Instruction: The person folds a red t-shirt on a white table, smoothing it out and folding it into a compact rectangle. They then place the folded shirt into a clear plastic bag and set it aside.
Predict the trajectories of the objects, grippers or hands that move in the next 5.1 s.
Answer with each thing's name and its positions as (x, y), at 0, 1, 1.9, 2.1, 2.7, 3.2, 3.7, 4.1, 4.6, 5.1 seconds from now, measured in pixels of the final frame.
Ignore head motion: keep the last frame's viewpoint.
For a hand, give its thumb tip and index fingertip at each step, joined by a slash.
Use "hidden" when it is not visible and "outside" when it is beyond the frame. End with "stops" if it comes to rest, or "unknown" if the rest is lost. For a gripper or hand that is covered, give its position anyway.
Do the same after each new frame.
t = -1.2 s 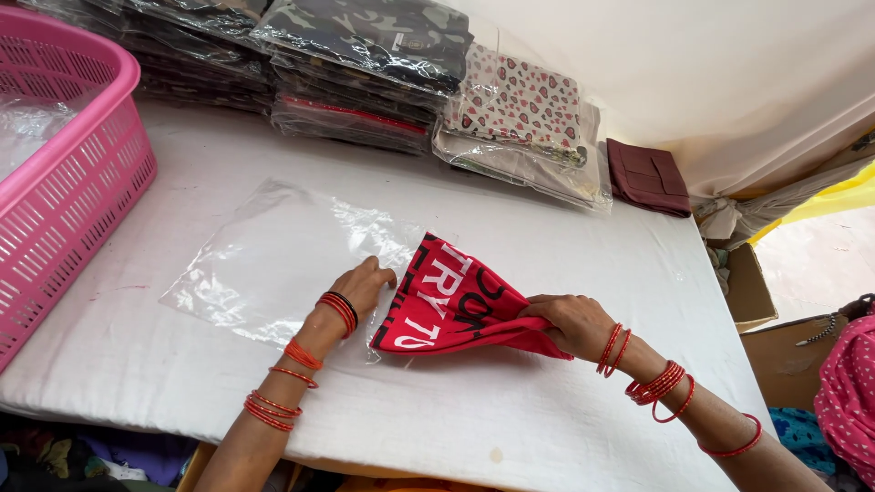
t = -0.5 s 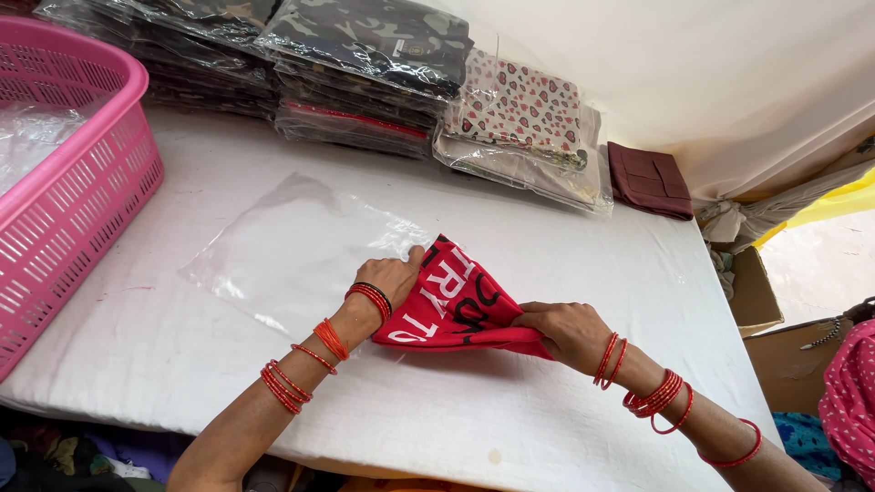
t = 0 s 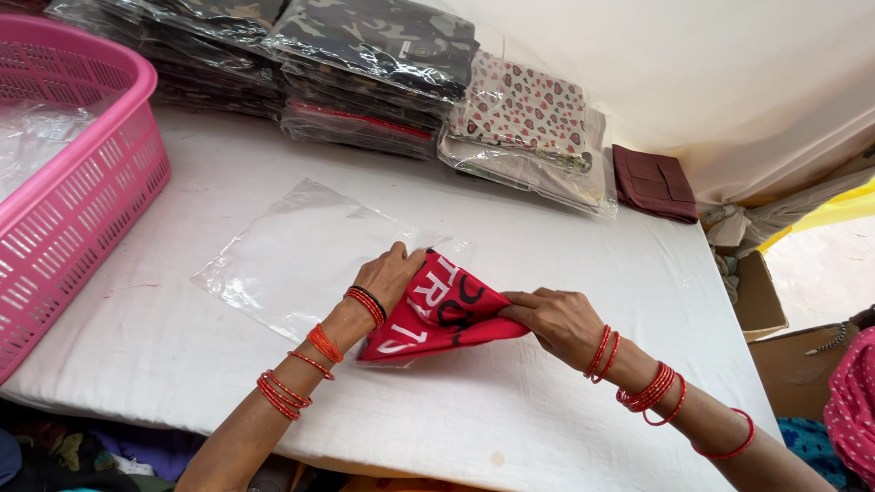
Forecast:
red printed t-shirt: (444, 312) (405, 307) (326, 257) (332, 257) (370, 270) (362, 270) (368, 271) (375, 276) (384, 287) (393, 298)
clear plastic bag: (317, 267) (327, 268) (345, 277) (343, 277) (381, 278) (377, 278) (379, 284) (385, 289) (391, 292) (402, 304)
left hand: (395, 273)/(407, 261) (418, 305)/(437, 261) (432, 318)/(454, 275) (440, 310)/(464, 279) (464, 327)/(472, 312) (467, 345)/(491, 317) (468, 340)/(452, 284) (478, 326)/(462, 274) (496, 429)/(511, 397) (492, 437)/(503, 430)
right hand: (525, 317)/(502, 309) (484, 347)/(453, 316) (381, 273)/(363, 246) (420, 267)/(398, 259) (456, 269)/(448, 248) (377, 297)/(368, 256) (418, 300)/(404, 252) (429, 310)/(418, 262) (517, 268)/(508, 256) (451, 263)/(467, 245)

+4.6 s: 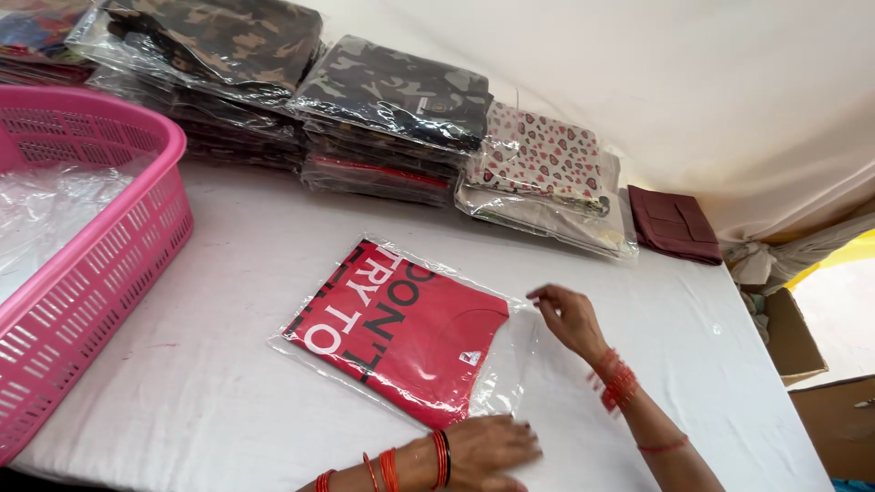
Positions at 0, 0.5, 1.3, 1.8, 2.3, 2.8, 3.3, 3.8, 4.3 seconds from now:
red printed t-shirt: (401, 332) (409, 343) (501, 323) (498, 320) (508, 323) (485, 329) (465, 339) (470, 348) (545, 315)
clear plastic bag: (407, 338) (418, 350) (499, 341) (496, 338) (508, 326) (487, 329) (466, 342) (472, 352) (544, 319)
left hand: (519, 486)/(534, 450) outside/(526, 486) (432, 366)/(416, 340) (423, 391)/(419, 340) (419, 365)/(432, 349) (377, 312)/(391, 304) (395, 364)/(386, 327) (420, 370)/(406, 327) (484, 319)/(480, 267)
right hand: (534, 311)/(525, 299) (467, 307)/(482, 287) (583, 395)/(572, 369) (582, 404)/(568, 380) (592, 411)/(585, 379) (504, 444)/(506, 440) (532, 334)/(541, 307) (551, 341)/(558, 324) (626, 357)/(635, 313)

